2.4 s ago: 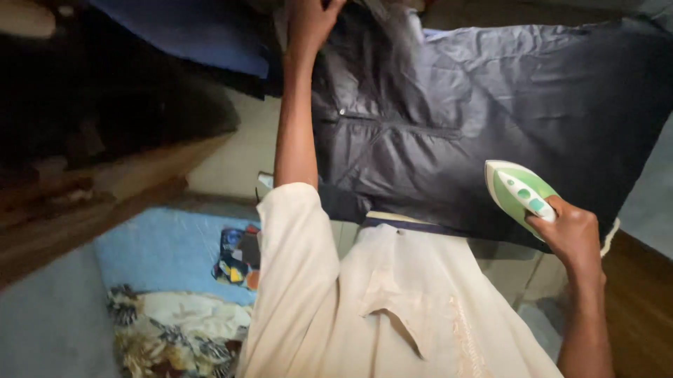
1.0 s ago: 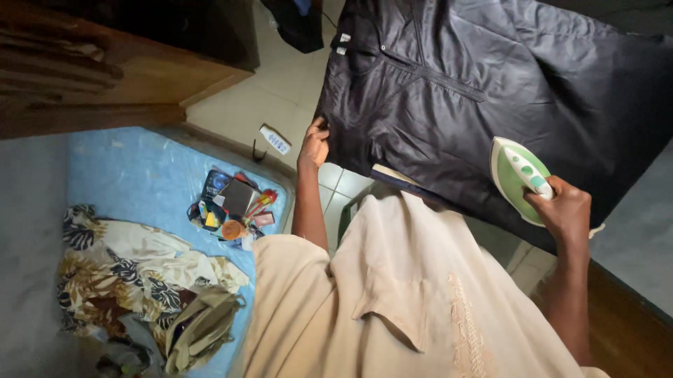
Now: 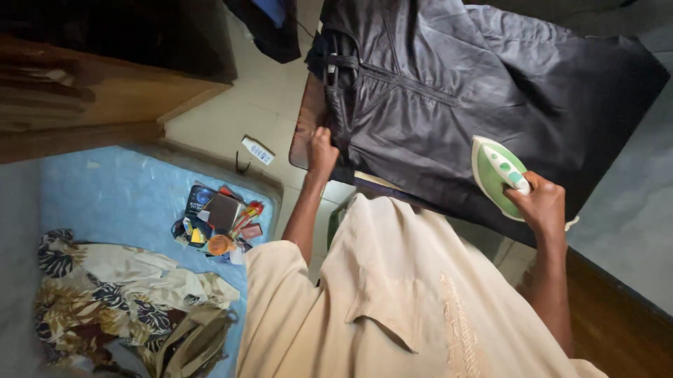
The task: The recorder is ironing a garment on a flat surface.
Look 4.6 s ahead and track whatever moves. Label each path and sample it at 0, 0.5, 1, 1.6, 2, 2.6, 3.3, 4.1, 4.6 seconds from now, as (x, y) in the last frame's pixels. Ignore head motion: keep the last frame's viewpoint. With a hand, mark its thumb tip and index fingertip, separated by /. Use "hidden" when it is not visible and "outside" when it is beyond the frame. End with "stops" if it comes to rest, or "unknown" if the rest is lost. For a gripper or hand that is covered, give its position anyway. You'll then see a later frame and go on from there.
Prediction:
green and white iron: (502, 176) (487, 177) (490, 184) (503, 184) (539, 190) (548, 186) (540, 175) (530, 167) (498, 140)
black garment: (473, 113) (469, 114) (469, 121) (465, 113) (455, 105) (458, 94) (452, 74) (477, 104) (466, 112)
left hand: (329, 145)/(328, 134) (294, 124)/(300, 112) (260, 109)/(265, 120) (300, 153)/(293, 156) (290, 146)/(285, 150) (333, 147)/(332, 146) (379, 153)/(377, 155) outside outside
right hand: (508, 188)/(516, 177) (496, 191)/(501, 183) (499, 198)/(507, 187) (511, 196)/(517, 186) (550, 198)/(555, 188) (557, 193)/(561, 182) (552, 181)/(552, 168) (539, 183)/(547, 171) (502, 157)/(507, 151)

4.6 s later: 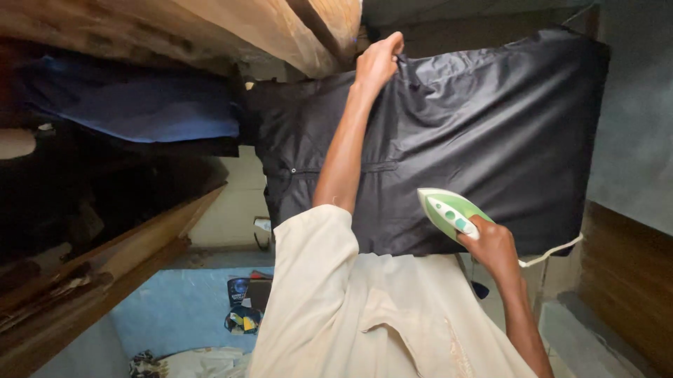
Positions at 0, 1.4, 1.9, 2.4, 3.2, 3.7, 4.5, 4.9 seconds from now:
green and white iron: (453, 215) (449, 214) (479, 230) (531, 262) (433, 273) (502, 281) (369, 279) (418, 274)
black garment: (436, 155) (447, 150) (420, 153) stops
left hand: (392, 57)/(394, 49) (245, 65)/(239, 76) (287, 181)/(285, 176) (414, 296)/(414, 291) (429, 320)/(427, 314) (413, 297)/(410, 292) (343, 280)/(342, 276) (318, 267)/(319, 264)
right hand: (462, 233)/(466, 224) (457, 232)/(463, 221) (489, 246)/(497, 238) (540, 276)/(549, 268) (432, 279)/(444, 272) (503, 290)/(512, 284) (367, 287)/(371, 275) (417, 282)/(426, 272)

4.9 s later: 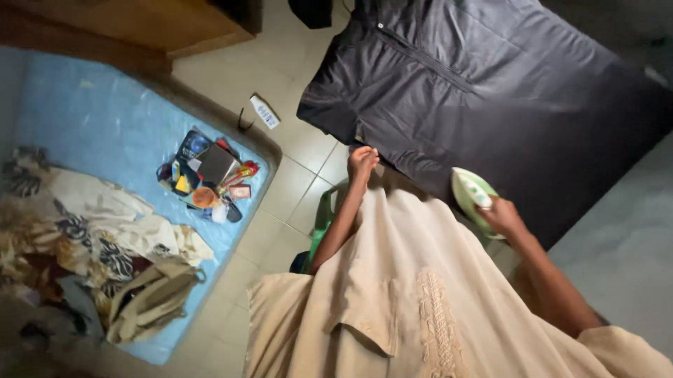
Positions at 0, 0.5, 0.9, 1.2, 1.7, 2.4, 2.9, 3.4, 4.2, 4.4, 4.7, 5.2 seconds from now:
green and white iron: (477, 201) (445, 160) (405, 148) (445, 187) (414, 161) (442, 176) (493, 207) (416, 135) (468, 162) (420, 126) (370, 95) (386, 107)
left hand: (376, 148)/(374, 147) (362, 143)/(361, 146) (360, 144)/(359, 140) (356, 138)/(359, 136) (355, 142)/(356, 142) (358, 145)/(357, 144) (362, 145)/(361, 143) (364, 144)/(365, 140) (358, 138)/(365, 146) (353, 136)/(360, 143) (342, 134)/(349, 140) (323, 120)/(330, 122)
right hand: (475, 206)/(483, 203) (436, 164)/(448, 169) (397, 153)/(412, 154) (437, 194)/(451, 195) (406, 167)/(419, 170) (433, 184)/(446, 184) (488, 210)/(499, 210) (407, 141)/(420, 141) (458, 160)/(472, 169) (409, 128)/(427, 132) (356, 100)/(379, 104) (375, 108)/(392, 114)

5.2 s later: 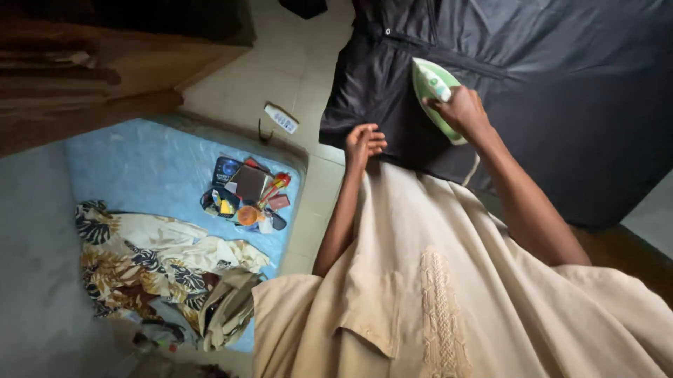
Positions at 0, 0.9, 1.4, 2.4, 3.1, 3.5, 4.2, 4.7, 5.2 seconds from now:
green and white iron: (439, 98) (388, 104) (482, 92) (443, 141) (390, 105) (378, 120) (382, 107) (409, 90) (463, 84)
left hand: (368, 126)/(375, 126) (342, 122)/(340, 117) (342, 120)/(338, 110) (351, 129)/(350, 122) (357, 135)/(354, 135) (354, 134)/(351, 133) (351, 135)/(350, 135) (353, 138)/(352, 139) (361, 137)/(360, 139)
right hand: (427, 103)/(447, 103) (377, 113)/(395, 108) (470, 95)/(490, 90) (430, 140)/(450, 147) (370, 100)/(385, 108) (368, 121)/(381, 127) (372, 107)/(372, 128) (403, 84)/(395, 103) (467, 73)/(455, 95)

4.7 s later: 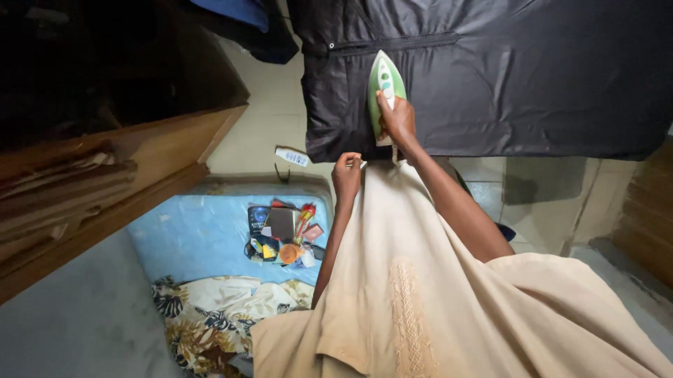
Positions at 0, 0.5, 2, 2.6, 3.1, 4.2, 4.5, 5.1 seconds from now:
green and white iron: (387, 94) (437, 67) (416, 131) (529, 68) (623, 47) (538, 91) (444, 96) (498, 77)
left hand: (357, 156)/(357, 157) (363, 153)/(364, 154) (382, 134)/(382, 137) (424, 115)/(422, 115) (439, 108)/(438, 109) (412, 116)/(415, 122) (394, 121)/(394, 120) (381, 121)/(377, 122)
right hand: (378, 92)/(380, 110) (437, 56)/(435, 80) (408, 130)/(411, 147) (531, 62)/(528, 84) (630, 37)/(625, 63) (533, 99)/(539, 106) (432, 111)/(450, 115) (492, 82)/(502, 93)

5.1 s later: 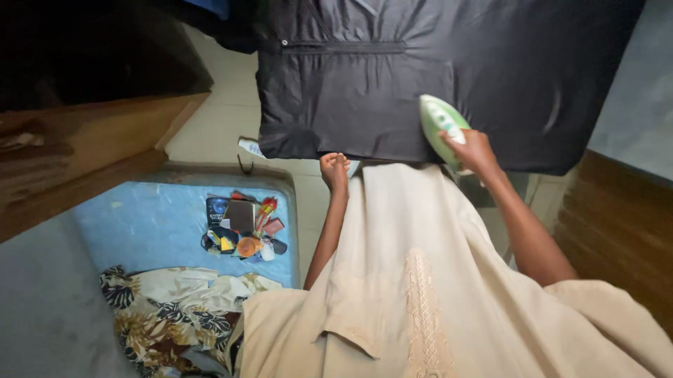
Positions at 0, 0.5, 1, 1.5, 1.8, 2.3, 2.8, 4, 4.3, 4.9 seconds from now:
green and white iron: (445, 131) (461, 67) (380, 151) (465, 158) (464, 146) (459, 136) (404, 102) (398, 99) (399, 101) (403, 103)
left hand: (340, 154)/(336, 154) (339, 155)/(336, 155) (332, 150)/(330, 151) (335, 150)/(333, 152) (331, 144)/(330, 146) (362, 152)/(358, 153) stops
right hand: (438, 137)/(448, 145) (460, 55)/(465, 78) (370, 165)/(392, 166) (460, 162)/(468, 162) (459, 150)/(473, 144) (456, 144)/(465, 140) (400, 108)/(411, 102) (405, 107)/(410, 89) (407, 111)/(410, 90) (400, 106)/(404, 80)

